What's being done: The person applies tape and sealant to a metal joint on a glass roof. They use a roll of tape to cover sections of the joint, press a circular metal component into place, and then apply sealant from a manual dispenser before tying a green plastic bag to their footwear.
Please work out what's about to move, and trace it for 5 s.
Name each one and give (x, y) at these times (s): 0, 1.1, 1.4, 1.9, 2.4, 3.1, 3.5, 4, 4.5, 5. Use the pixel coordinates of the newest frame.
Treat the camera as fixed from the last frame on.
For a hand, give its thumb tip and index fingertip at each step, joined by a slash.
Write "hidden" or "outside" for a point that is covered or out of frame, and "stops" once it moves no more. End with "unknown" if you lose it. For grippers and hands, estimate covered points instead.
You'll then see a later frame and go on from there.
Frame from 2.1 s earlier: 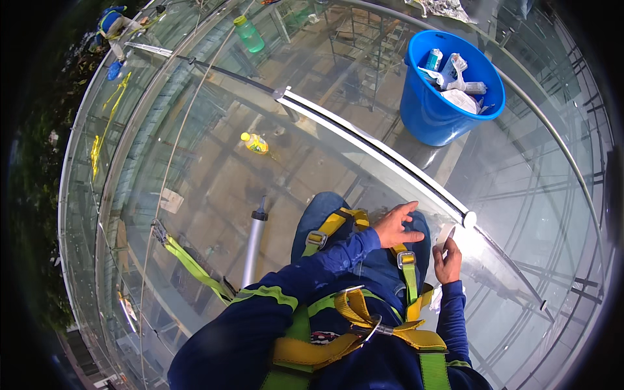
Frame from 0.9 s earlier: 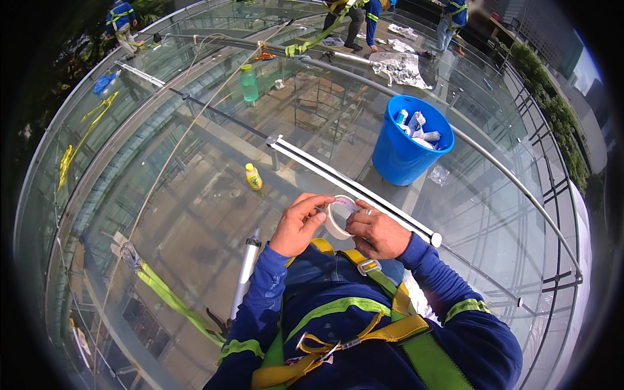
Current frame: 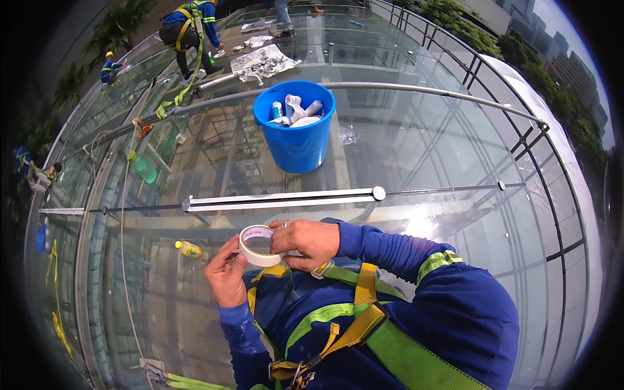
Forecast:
roll of white masking tape: (260, 245) (277, 244) (279, 244) (277, 262) stops
short strip of white tape: hidden (232, 225) (228, 221) (213, 204) (192, 204) stops
left hand: (240, 252)/(237, 244) (245, 230)/(223, 226) (238, 225)/(223, 224) (213, 209)/(213, 207) (194, 209)/(189, 210) (193, 213)/(189, 214) stops
right hand: (291, 261)/(275, 255) (248, 237)/(254, 236) (273, 256)/(269, 252) (220, 205)/(220, 207) (197, 198)/(197, 197) (193, 201)/(193, 200) (193, 202)/(193, 200) (192, 202)/(193, 201) (193, 204)/(194, 198) (195, 200)/(196, 194)

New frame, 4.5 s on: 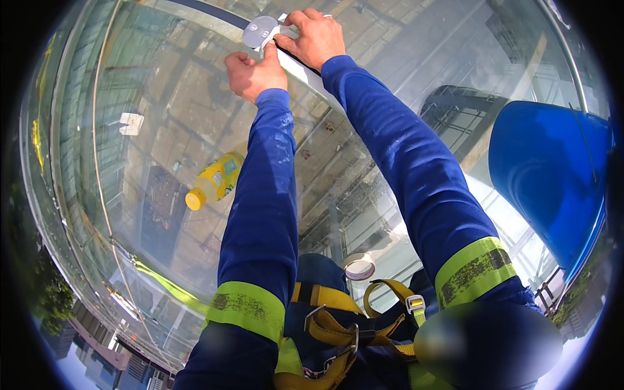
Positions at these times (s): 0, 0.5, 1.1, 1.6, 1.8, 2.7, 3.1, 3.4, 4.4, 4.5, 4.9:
roll of white masking tape: (359, 267) (359, 267) (360, 258) (419, 359) (429, 379) outside outside (439, 379) (446, 300) stops
short strip of white tape: hidden hidden hidden hidden hidden hidden hidden outside (481, 277) (482, 274) (486, 259)
left hand: (273, 45)/(245, 57) (267, 48)/(251, 57) (361, 224)/(345, 207) (417, 369)/(427, 350) (424, 388)/(427, 382) outside outside outside (482, 282)/(488, 265) (486, 281)/(489, 267) (492, 257)/(495, 254)
right hand: (279, 36)/(289, 22) (289, 31)/(301, 17) (374, 272)/(368, 267) (417, 358)/(422, 356) (425, 373)/(431, 371) outside outside outside/(455, 383) (461, 288)/(466, 282) (475, 283)/(471, 278) (476, 264)/(474, 264)

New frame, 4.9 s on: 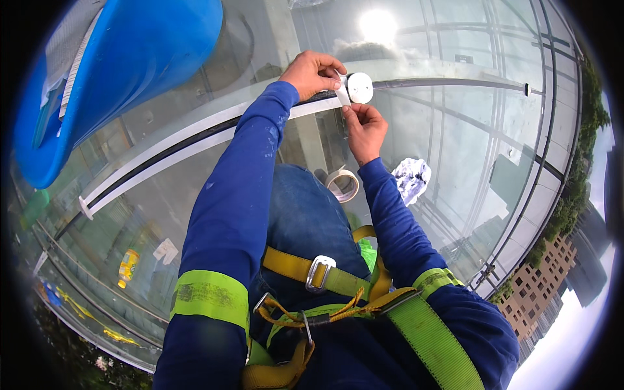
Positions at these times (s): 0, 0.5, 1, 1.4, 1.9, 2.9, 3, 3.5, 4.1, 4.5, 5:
silver sealant gun: hidden hidden hidden hidden hidden (215, 301) (209, 309) outside outside outside (352, 262)
left hand: (337, 82)/(342, 73) (341, 79)/(345, 75) (344, 77)/(345, 73) (342, 78)/(340, 71) (340, 100)/(344, 76) (231, 280)/(217, 286) (227, 290)/(213, 292) outside outside outside (334, 332)/(322, 301)
right hand: (342, 109)/(346, 109) (347, 103)/(357, 100) (348, 102)/(360, 99) (352, 105)/(365, 101) (360, 137)/(369, 131) (367, 182)/(375, 164) (366, 184)/(370, 169) (266, 315)/(258, 314) (294, 381)/(277, 388) (437, 330)/(458, 302) (428, 267)/(428, 261)

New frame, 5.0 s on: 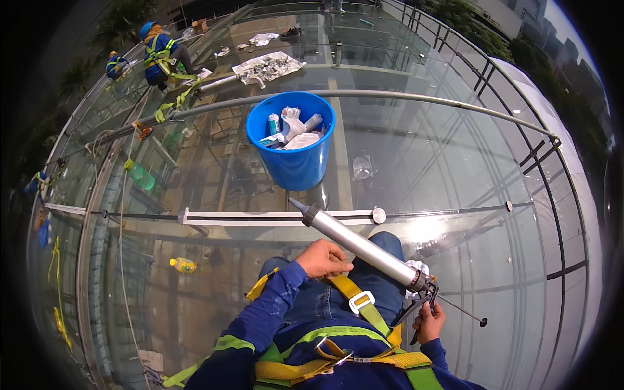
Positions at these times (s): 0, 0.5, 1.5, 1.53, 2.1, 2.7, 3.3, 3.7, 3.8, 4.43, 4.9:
piece of printed paper: (293, 125) (293, 125) (285, 130) (284, 131) (287, 132) (288, 131) (267, 129) (269, 132) (278, 131) (253, 121) (232, 119)
left hand: (346, 254)/(343, 251) (279, 136)/(275, 130) (285, 135)/(280, 131) (285, 134)/(280, 131) (281, 135)/(272, 136) (271, 128)/(267, 126) (265, 124)/(261, 127) (269, 127)/(262, 129) (275, 129)/(267, 133) (253, 126)/(248, 123) (224, 130)/(223, 129)
right hand: (426, 305)/(426, 306) (426, 298)/(426, 298) (427, 296)/(429, 297) (427, 296)/(429, 297) (425, 296)/(429, 290) (426, 297)/(430, 293) stops

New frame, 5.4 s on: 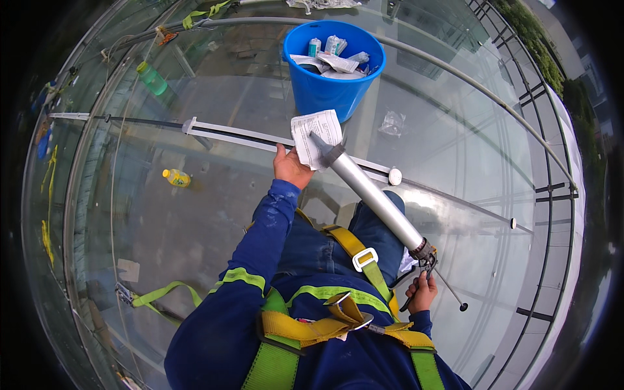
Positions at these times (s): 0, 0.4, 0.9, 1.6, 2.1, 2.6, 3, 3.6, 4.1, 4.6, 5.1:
silver sealant gun: (375, 200) (378, 204) (382, 205) (373, 206) (372, 212) (375, 210) (385, 207) (416, 202) (457, 224) (436, 216) (431, 199)
piece of printed paper: (317, 136) (317, 138) (324, 135) (313, 140) (305, 149) (311, 148) (322, 166) (338, 170) (394, 146) (337, 131) (338, 167)
clear plastic wrapper: (393, 124) (393, 124) (393, 124) (393, 124) (393, 124) (393, 124) (393, 124) (393, 124) (393, 124) (343, 124) (353, 184)
left hand: (292, 143)/(308, 135) (305, 149)/(316, 139) (302, 142)/(315, 131) (311, 142)/(314, 138) (299, 144)/(303, 147) (301, 139)/(309, 136) (320, 158)/(324, 154) (333, 162)/(336, 155) (392, 148)/(394, 140) (349, 132)/(341, 126) (349, 150)/(348, 155)
right hand: (425, 272)/(423, 276) (432, 283)/(426, 280) (432, 286)/(419, 275) (418, 289)/(427, 278) (420, 289)/(433, 273) (422, 290)/(433, 274) (406, 302)/(409, 283) (418, 301)/(429, 279) (426, 327)/(443, 308) (424, 319)/(438, 298) (453, 287)/(464, 262)

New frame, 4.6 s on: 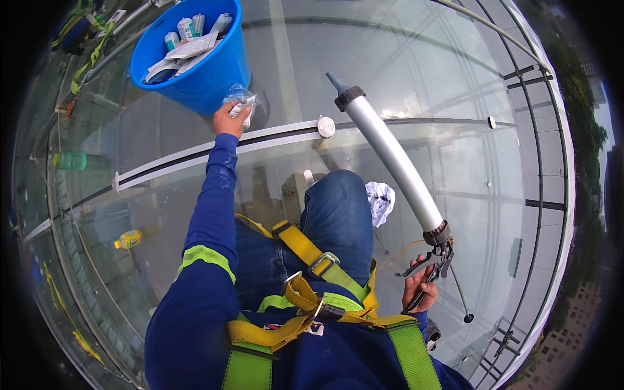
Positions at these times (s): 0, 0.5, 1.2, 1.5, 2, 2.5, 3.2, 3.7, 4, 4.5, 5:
silver sealant gun: (398, 162) (381, 149) (369, 143) (363, 141) (360, 144) (356, 146) (339, 147) (321, 146) (311, 145) (294, 145) (284, 142)
piece of printed paper: (240, 113) (252, 159) (347, 154) (342, 154) (341, 155) (338, 156) (324, 158) (310, 158) (302, 158) (289, 158) (281, 156)
clear plastic wrapper: (243, 101) (277, 170) hidden hidden hidden hidden hidden hidden hidden hidden hidden
left hand: (253, 108)/(243, 105) (252, 135)/(258, 138) (340, 129)/(345, 134) (334, 130)/(341, 135) (332, 132)/(340, 137) (330, 133)/(337, 138) (313, 135)/(322, 139) (296, 136)/(306, 139) (287, 137)/(296, 140) (273, 138)/(281, 141) (264, 137)/(273, 141)
right hand: (422, 290)/(432, 262) (442, 257)/(451, 216) (434, 219)/(436, 185) (432, 198)/(427, 194) (421, 202)/(420, 198) (424, 205)/(426, 208) (415, 200)/(412, 200) (400, 192)/(398, 191) (387, 189)/(389, 187) (370, 182)/(376, 180) (362, 173)/(372, 173)

